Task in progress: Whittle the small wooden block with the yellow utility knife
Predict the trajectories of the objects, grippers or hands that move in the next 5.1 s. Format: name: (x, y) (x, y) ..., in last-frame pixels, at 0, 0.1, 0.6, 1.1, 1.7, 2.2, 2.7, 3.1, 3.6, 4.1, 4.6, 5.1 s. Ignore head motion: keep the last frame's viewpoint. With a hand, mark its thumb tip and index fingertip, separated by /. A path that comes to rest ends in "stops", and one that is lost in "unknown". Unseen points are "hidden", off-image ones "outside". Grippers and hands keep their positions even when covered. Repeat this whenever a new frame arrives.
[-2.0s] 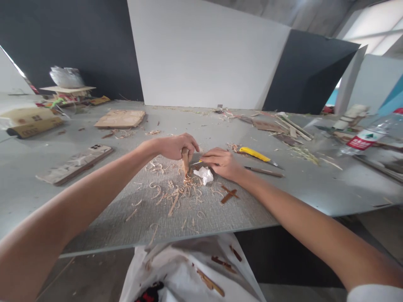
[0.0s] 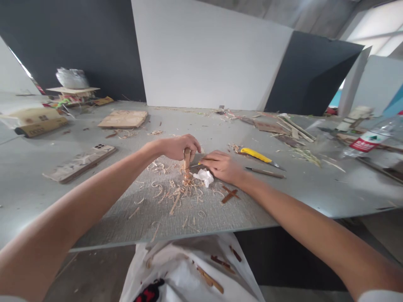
small wooden block: (187, 159) (188, 159) (188, 159) (187, 158) (181, 150) (182, 148) (193, 151) (193, 152) (182, 154) stops
yellow utility knife with black grip: (202, 163) (203, 162) (204, 163) (202, 164) (206, 160) (231, 143) (220, 154) (220, 154) (222, 152) (222, 153) (217, 153) (216, 161)
left hand: (182, 154)/(188, 162) (183, 155)/(188, 162) (183, 155)/(188, 162) (182, 155)/(189, 162) (176, 149)/(185, 147) (183, 147)/(187, 144) (195, 151)/(199, 148) (195, 151)/(197, 149) (185, 154)/(185, 152) (185, 152)/(184, 151) (186, 153)/(184, 150) (182, 154)/(185, 152)
right hand: (208, 166)/(198, 166) (209, 165)/(200, 164) (209, 165)/(200, 164) (205, 165)/(196, 165) (209, 162)/(200, 159) (224, 143)/(226, 140) (211, 153)/(210, 153) (213, 154)/(211, 152) (214, 151)/(216, 153) (218, 144)/(216, 150) (213, 158)/(215, 159) (214, 159)/(227, 167)

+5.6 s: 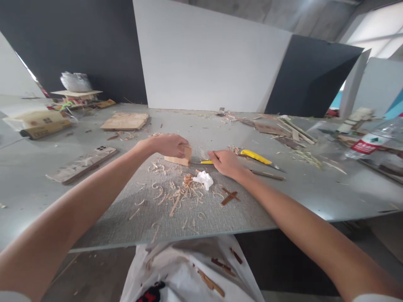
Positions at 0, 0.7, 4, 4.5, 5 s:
small wooden block: (180, 157) hidden (189, 148) (187, 156) (178, 153)
yellow utility knife with black grip: (210, 162) (205, 161) hidden hidden (229, 135)

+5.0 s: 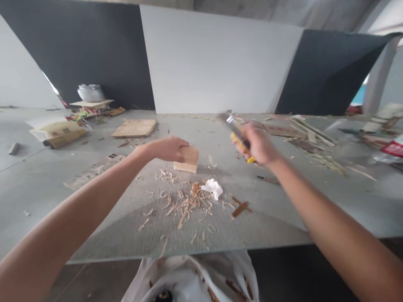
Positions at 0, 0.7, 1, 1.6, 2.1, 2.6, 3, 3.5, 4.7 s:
yellow utility knife with black grip: (239, 140) (219, 153) (217, 154) (223, 152) (215, 160) (210, 165) (213, 160) (208, 164) (215, 161)
left hand: (185, 160)/(188, 154) (184, 160)/(186, 155) (184, 161)/(186, 153) (183, 156)/(186, 144) (190, 156)/(195, 152) stops
right hand: (231, 138)/(228, 150) (220, 149)/(222, 161) (218, 151)/(221, 160) (224, 147)/(227, 160) (215, 159)/(221, 166) (210, 162)/(216, 169) (213, 158)/(221, 166) (208, 163)/(215, 169) (214, 159)/(218, 165)

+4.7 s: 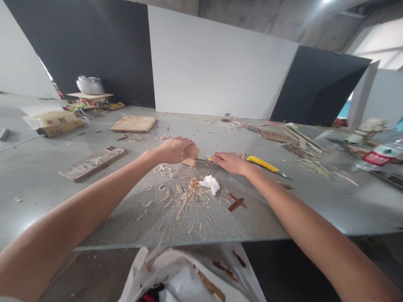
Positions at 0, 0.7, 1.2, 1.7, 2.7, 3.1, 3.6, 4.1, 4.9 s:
yellow utility knife with black grip: (213, 159) (206, 161) (210, 162) (213, 165) (207, 165) (207, 165) (205, 165) (209, 161) (205, 163)
left hand: (188, 154)/(194, 148) (185, 154)/(192, 148) (184, 155)/(191, 148) (188, 163)/(192, 153) stops
right hand: (212, 158)/(215, 164) (203, 160)/(203, 165) (204, 161)/(213, 168) (211, 163)/(217, 165) (205, 166)/(212, 168) (204, 164)/(213, 167) (201, 165)/(213, 169) (208, 160)/(215, 163) (204, 164)/(214, 165)

